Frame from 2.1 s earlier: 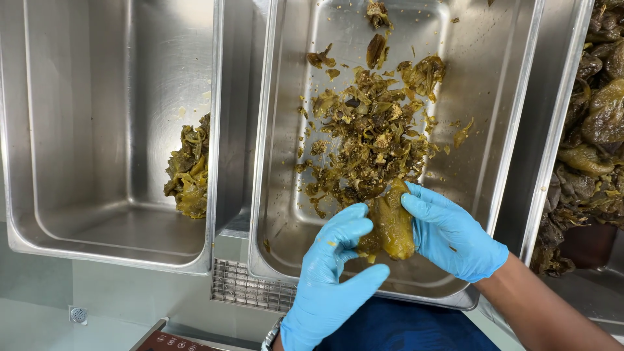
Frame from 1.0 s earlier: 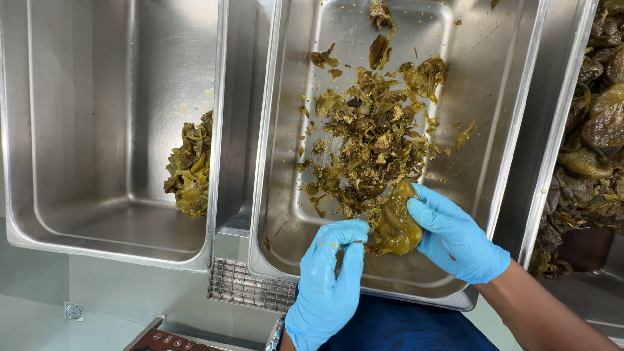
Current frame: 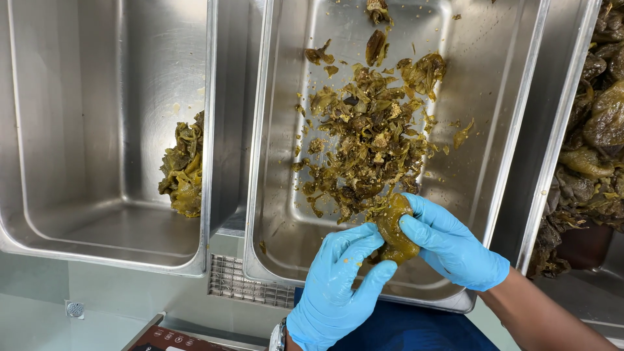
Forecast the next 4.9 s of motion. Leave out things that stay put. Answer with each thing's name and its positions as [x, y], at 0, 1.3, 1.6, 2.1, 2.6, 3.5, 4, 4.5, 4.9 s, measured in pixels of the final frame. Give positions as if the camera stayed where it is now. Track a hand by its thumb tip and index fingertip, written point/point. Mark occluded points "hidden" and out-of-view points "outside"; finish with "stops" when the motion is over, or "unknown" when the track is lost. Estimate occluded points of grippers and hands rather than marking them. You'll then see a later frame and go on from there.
roasted green pepper: [394, 230] [387, 234] [385, 235] [381, 233] [378, 234] stops
left hand: [389, 265]/[379, 237] [374, 263]/[357, 230] [360, 251]/[357, 231] [346, 243]/[345, 229] [352, 250]/[352, 229] [357, 255]/[344, 213] [353, 235]/[354, 225] [362, 259]/[363, 223] [345, 248]/[354, 228]
right hand: [410, 222]/[385, 200] [419, 212]/[378, 201] [417, 214]/[378, 206] [415, 212]/[375, 203] [407, 216]/[372, 209] [410, 214]/[373, 206] [406, 221]/[374, 214] [406, 219]/[378, 210] [405, 216]/[378, 208]

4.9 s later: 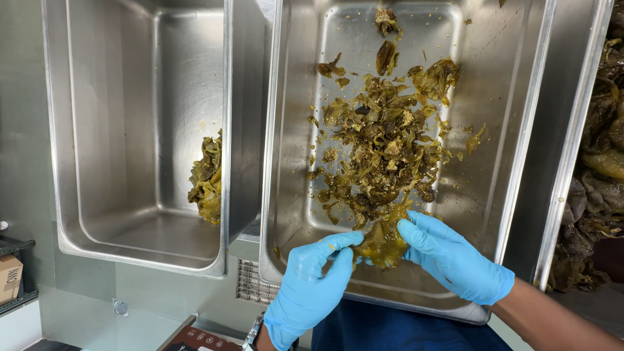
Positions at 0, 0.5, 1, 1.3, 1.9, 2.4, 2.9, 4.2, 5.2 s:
roasted green pepper: [381, 243] [383, 243] [382, 241] [386, 241] [388, 240] [389, 251] [386, 246] [397, 241] [402, 244]
left hand: [350, 254]/[359, 235] [350, 255]/[358, 241] [339, 256]/[333, 232] [362, 260]/[359, 231] [362, 257]/[362, 240] [362, 265]/[360, 255] [370, 280]/[370, 234] [371, 260]/[367, 240] [366, 248]/[370, 244]
right hand: [411, 223]/[386, 216] [412, 222]/[389, 211] [411, 229]/[379, 213] [408, 232]/[378, 218] [400, 250]/[376, 225] [396, 268]/[380, 264] [404, 263]/[378, 247] [399, 262]/[381, 249] [408, 262]/[390, 253]

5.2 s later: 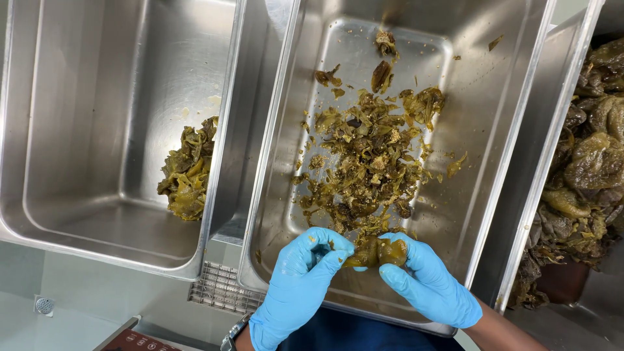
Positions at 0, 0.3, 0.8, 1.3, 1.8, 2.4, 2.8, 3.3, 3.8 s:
roasted green pepper: [377, 253] [378, 248] [382, 233] [385, 265] [382, 265] [383, 240] [383, 238] [383, 237] [382, 224]
left hand: [343, 254]/[347, 250] [336, 250]/[338, 244] [355, 262]/[347, 227] [380, 283]/[378, 260] [364, 262]/[362, 256] [334, 212]/[335, 212] [344, 190]/[347, 189] [344, 119]/[343, 124] [365, 181]/[352, 160]
right hand: [383, 270]/[365, 261] [389, 266]/[375, 249] [384, 252]/[375, 226] [384, 286]/[375, 274] [380, 284]/[380, 272] [382, 255]/[374, 233] [379, 253]/[372, 225] [379, 252]/[373, 238] [398, 225]/[392, 209]

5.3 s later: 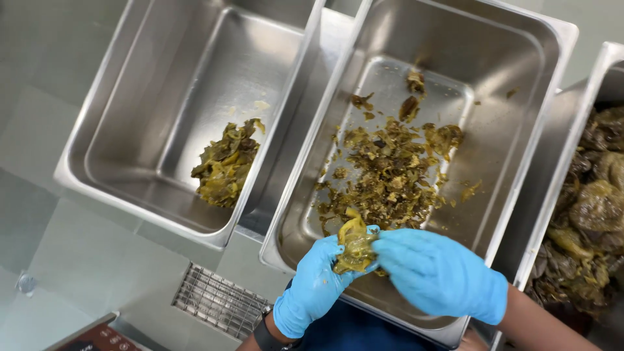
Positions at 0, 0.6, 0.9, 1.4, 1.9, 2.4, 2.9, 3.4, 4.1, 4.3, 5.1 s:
roasted green pepper: [356, 245] [362, 247] [366, 244] [367, 247] [365, 244] [364, 248] [363, 229] [378, 235] [378, 250] [372, 248] [387, 263]
left hand: [363, 262]/[376, 238] [348, 237]/[364, 232] [353, 232]/[372, 225] [348, 237]/[371, 231] [344, 232]/[370, 225] [345, 235]/[370, 237] [321, 239]/[365, 220] [306, 241]/[356, 223] [372, 252]/[370, 256] [364, 240]/[367, 246] [392, 282]/[387, 277]
right hand: [392, 273]/[385, 258] [401, 281]/[398, 265] [396, 281]/[387, 261] [409, 277]/[404, 268] [394, 291]/[386, 270] [385, 299]/[374, 265] [370, 313]/[387, 225] [393, 283]/[395, 206] [395, 248]/[384, 230] [414, 219]/[411, 197] [402, 258]/[384, 242]

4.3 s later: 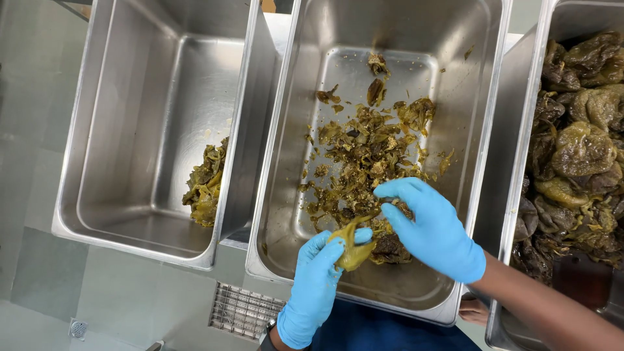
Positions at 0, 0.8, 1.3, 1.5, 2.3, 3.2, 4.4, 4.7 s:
roasted green pepper: [352, 248] [366, 260] [362, 245] [351, 220] [350, 218] [386, 214] [396, 222] [398, 222]
left hand: [342, 242]/[347, 247] [374, 279]/[371, 274] [349, 241]/[346, 239] [332, 228]/[351, 209] [329, 227]/[359, 205] [442, 302]/[405, 227] [375, 249]/[372, 235] [372, 252]/[368, 238]
right hand: [386, 210]/[378, 189] [379, 253]/[361, 239] [401, 210]/[391, 188] [355, 311]/[350, 233] [358, 261]/[375, 196] [448, 207]/[383, 206] [468, 204]/[392, 206] [470, 201]/[395, 204]

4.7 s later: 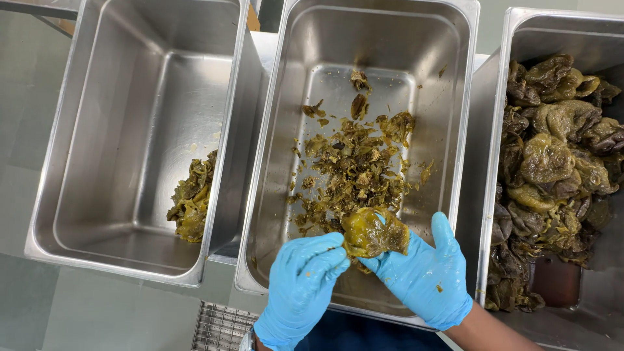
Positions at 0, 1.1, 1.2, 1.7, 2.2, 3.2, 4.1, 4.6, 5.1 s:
roasted green pepper: [373, 233] [397, 225] [397, 226] [399, 227] [391, 229] [337, 249] [334, 247] [325, 259] [346, 286]
left hand: [350, 264]/[343, 251] [301, 238]/[303, 230] [303, 240]/[301, 240] [309, 236]/[291, 242] [325, 258]/[312, 217] [271, 251]/[336, 230] [279, 260]/[335, 228] [267, 274]/[315, 241] [307, 255]/[351, 257]
right hand: [441, 210]/[371, 215] [449, 214]/[402, 192] [447, 216]/[402, 197] [450, 218]/[398, 208] [440, 216]/[392, 205] outside/[351, 295] [370, 315]/[359, 300] [376, 239]/[356, 213] [368, 269]/[347, 237]

